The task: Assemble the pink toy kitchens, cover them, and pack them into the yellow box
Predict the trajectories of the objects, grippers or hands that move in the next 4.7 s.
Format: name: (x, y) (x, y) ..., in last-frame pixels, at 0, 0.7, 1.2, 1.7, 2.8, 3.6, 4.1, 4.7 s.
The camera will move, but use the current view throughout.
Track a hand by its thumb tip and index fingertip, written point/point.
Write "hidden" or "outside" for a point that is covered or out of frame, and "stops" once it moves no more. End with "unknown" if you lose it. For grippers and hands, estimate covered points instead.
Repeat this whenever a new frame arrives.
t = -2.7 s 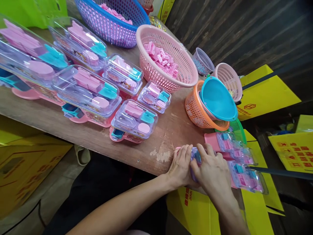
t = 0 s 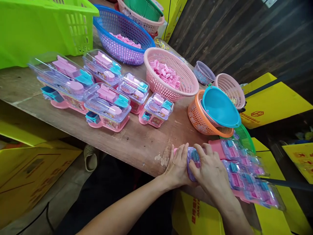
pink toy kitchen with clear cover: (235, 178) (235, 178) (235, 178) (235, 178) (229, 178) (239, 186) stops
pink toy kitchen with clear cover: (194, 163) (194, 164) (192, 161) (194, 164) (214, 146) stops
pink toy kitchen with clear cover: (157, 110) (157, 110) (157, 110) (157, 110) (182, 134) (191, 157) stops
left hand: (201, 187)/(189, 144) (200, 184)/(189, 145) (197, 176)/(192, 147) (198, 185)/(189, 145) (183, 144)/(185, 118) (192, 179)/(184, 138) (194, 182)/(185, 140) (196, 180)/(186, 140)
right hand: (194, 159)/(194, 146) (194, 159)/(194, 147) (192, 158)/(192, 151) (192, 157)/(191, 148) (233, 170)/(239, 162) (197, 154)/(203, 138) (191, 150)/(194, 140) (191, 153)/(192, 140)

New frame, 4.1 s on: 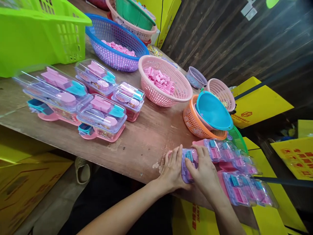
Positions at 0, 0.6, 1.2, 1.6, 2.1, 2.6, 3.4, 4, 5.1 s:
pink toy kitchen with clear cover: (189, 164) (190, 165) (188, 164) (185, 162) (186, 164) (208, 183) (223, 185) stops
pink toy kitchen with clear cover: (102, 118) (102, 118) (102, 118) (102, 118) (102, 118) (102, 118) (155, 149) (185, 166) (188, 171)
left hand: (193, 189)/(182, 147) (195, 187)/(184, 147) (195, 185)/(183, 147) (193, 178)/(184, 147) (194, 182)/(183, 148) (205, 200)/(198, 160) unknown
right hand: (189, 157)/(191, 146) (189, 160)/(189, 147) (187, 160)/(188, 148) (186, 160)/(187, 150) (186, 160)/(185, 151) (206, 173)/(211, 159) (159, 167)/(167, 146) (191, 160)/(192, 147) (188, 166)/(188, 153)

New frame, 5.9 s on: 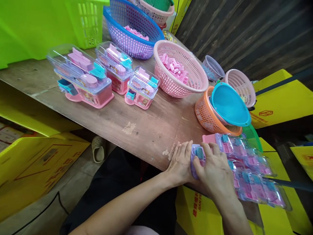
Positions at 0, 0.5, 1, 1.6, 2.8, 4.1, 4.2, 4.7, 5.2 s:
pink toy kitchen with clear cover: (198, 161) (196, 155) (196, 156) (192, 163) (204, 131) stops
pink toy kitchen with clear cover: (142, 88) (142, 88) (142, 88) (142, 88) (195, 160) (194, 159) (193, 158) (192, 154) (192, 155)
left hand: (205, 181)/(193, 141) (200, 173)/(192, 141) (200, 171)/(192, 141) (185, 160)/(189, 124) (195, 188)/(185, 140) (201, 180)/(189, 141) (199, 176)/(190, 142) (196, 166)/(193, 144) (198, 172)/(190, 142)
right hand: (197, 155)/(199, 143) (196, 155)/(198, 144) (194, 153)/(195, 147) (199, 153)/(205, 139) (199, 155)/(204, 139) (195, 155)/(195, 143) (194, 156)/(195, 144) (192, 155)/(192, 147) (193, 155)/(192, 144)

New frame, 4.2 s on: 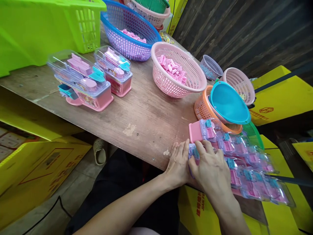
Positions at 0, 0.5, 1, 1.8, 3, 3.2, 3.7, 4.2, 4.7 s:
pink toy kitchen with clear cover: (194, 158) (192, 154) (192, 155) (208, 158) (215, 157) stops
pink toy kitchen with clear cover: (81, 81) (81, 81) (81, 81) (81, 81) (185, 147) (185, 151) (186, 150) (184, 151) (184, 153)
left hand: (201, 176)/(190, 141) (197, 165)/(193, 144) (199, 171)/(190, 142) (202, 165)/(203, 128) (184, 166)/(179, 128) (188, 174)/(178, 135) (188, 173)/(178, 134) (189, 174)/(181, 136) (190, 175)/(180, 134)
right hand: (195, 155)/(195, 143) (193, 155)/(193, 147) (193, 155)/(192, 144) (212, 153)/(221, 141) (189, 140)/(193, 126) (188, 141)/(189, 130) (187, 140)/(188, 132) (185, 142)/(185, 136) (184, 144)/(185, 136)

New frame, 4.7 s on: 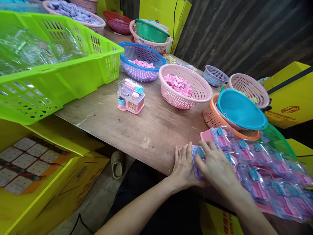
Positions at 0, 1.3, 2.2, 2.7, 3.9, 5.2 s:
pink toy kitchen with clear cover: (199, 162) (196, 156) (196, 156) (201, 164) (200, 131) (200, 131)
pink toy kitchen with clear cover: (131, 96) (131, 96) (131, 96) (131, 96) (180, 154) (200, 162)
left hand: (209, 186)/(192, 144) (206, 177)/(198, 148) (208, 174)/(197, 147) (209, 188)/(191, 145) (189, 172)/(193, 139) (208, 186)/(193, 145)
right hand: (198, 153)/(197, 145) (195, 156)/(195, 150) (194, 156)/(193, 151) (198, 154)/(196, 145) (196, 146)/(198, 131) (199, 155)/(197, 144)

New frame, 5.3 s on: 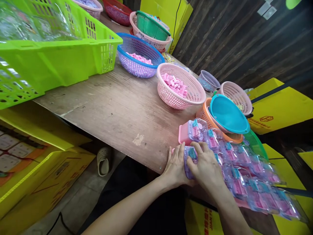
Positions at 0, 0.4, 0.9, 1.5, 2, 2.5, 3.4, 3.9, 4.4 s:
pink toy kitchen with clear cover: (193, 132) (193, 132) (193, 132) (193, 132) (193, 132) (193, 132) (193, 132) (181, 133) (173, 137)
pink toy kitchen with clear cover: (191, 162) (191, 161) (187, 157) (186, 156) (191, 163) (168, 152) (164, 150) (155, 150) (146, 149)
left hand: (197, 184)/(186, 144) (197, 184)/(186, 143) (197, 183)/(186, 144) (197, 181)/(186, 146) (197, 187)/(186, 145) (172, 154)/(172, 128) (194, 154)/(176, 144) (177, 153)/(164, 145) (169, 151)/(160, 142)
right hand: (190, 155)/(190, 143) (191, 155)/(191, 145) (189, 155)/(188, 146) (188, 155)/(187, 147) (189, 152)/(188, 146) (190, 144)/(187, 133) (234, 156)/(228, 141) (190, 138)/(190, 123) (180, 142)/(178, 118)

